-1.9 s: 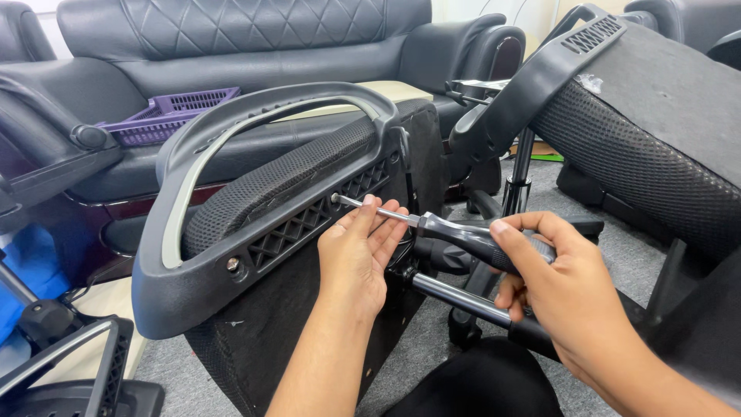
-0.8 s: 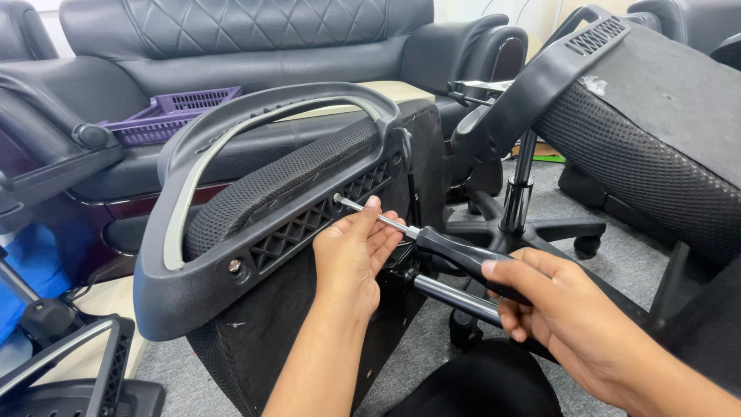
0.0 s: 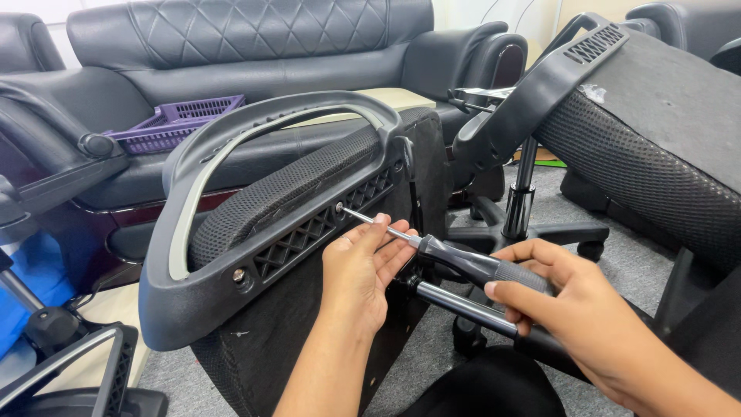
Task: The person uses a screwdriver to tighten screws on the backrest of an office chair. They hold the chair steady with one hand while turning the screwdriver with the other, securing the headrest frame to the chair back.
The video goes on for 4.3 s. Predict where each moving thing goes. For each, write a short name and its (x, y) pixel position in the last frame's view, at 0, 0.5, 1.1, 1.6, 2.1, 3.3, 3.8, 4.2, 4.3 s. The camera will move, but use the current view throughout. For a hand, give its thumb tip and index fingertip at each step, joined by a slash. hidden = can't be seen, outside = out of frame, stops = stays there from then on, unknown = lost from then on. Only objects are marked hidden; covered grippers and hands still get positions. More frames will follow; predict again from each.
black-handled screwdriver: (459, 259) (460, 255) (463, 254) (462, 245) (459, 253) (460, 252) (459, 247) stops
right hand: (487, 288)/(490, 269) (496, 249)/(491, 269) (506, 247)/(492, 263) (490, 270)/(494, 251) (486, 290)/(498, 264) (511, 253)/(497, 298) (500, 260)/(505, 269) (510, 249)/(502, 278) (502, 255)/(497, 268)

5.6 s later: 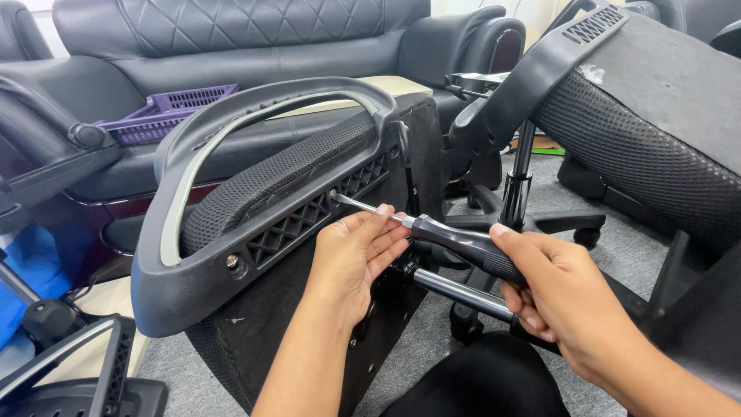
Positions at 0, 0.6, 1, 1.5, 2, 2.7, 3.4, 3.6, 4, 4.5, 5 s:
right hand: (499, 234)/(494, 274) (497, 237)/(495, 278) (485, 254)/(497, 248) (494, 255)/(497, 255) (498, 254)/(506, 251) (493, 259)/(504, 251) (487, 258)/(506, 234) (500, 238)/(505, 245) (486, 261)/(506, 246) (490, 265)/(509, 249) (494, 238)/(497, 246)

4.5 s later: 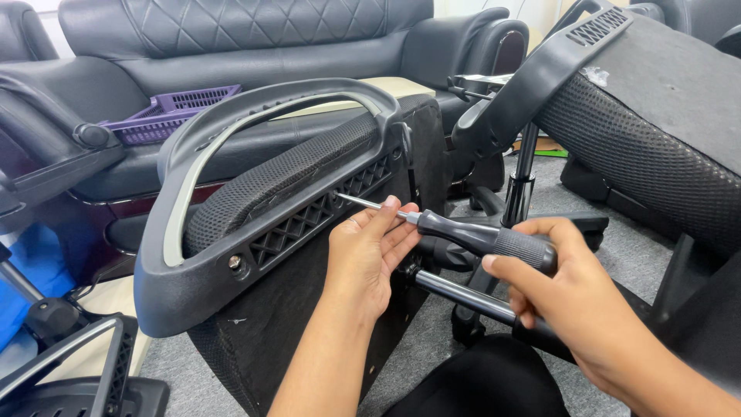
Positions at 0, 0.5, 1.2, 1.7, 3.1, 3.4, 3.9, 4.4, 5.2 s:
right hand: (493, 266)/(513, 250) (498, 239)/(500, 247) (503, 241)/(503, 268) (499, 248)/(498, 249) (494, 247)/(490, 252) (501, 237)/(493, 237) (503, 236)/(501, 236) (508, 227)/(502, 231) (497, 250)/(508, 227)

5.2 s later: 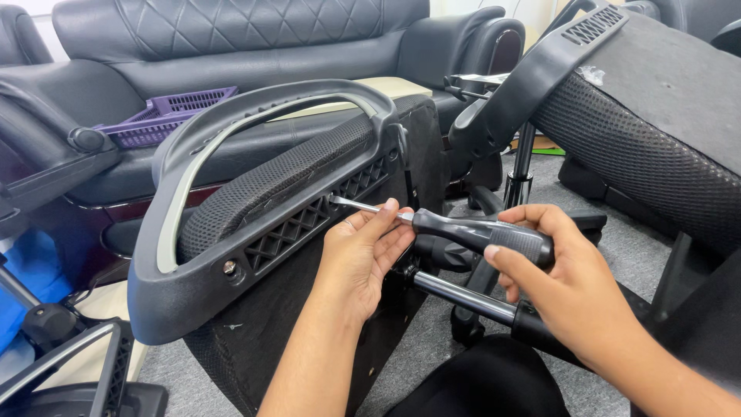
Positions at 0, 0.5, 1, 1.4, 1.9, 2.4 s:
right hand: (492, 253)/(503, 229) (495, 266)/(506, 227) (498, 244)/(501, 240) (503, 238)/(503, 231) (496, 245)/(518, 211) (498, 252)/(518, 204)

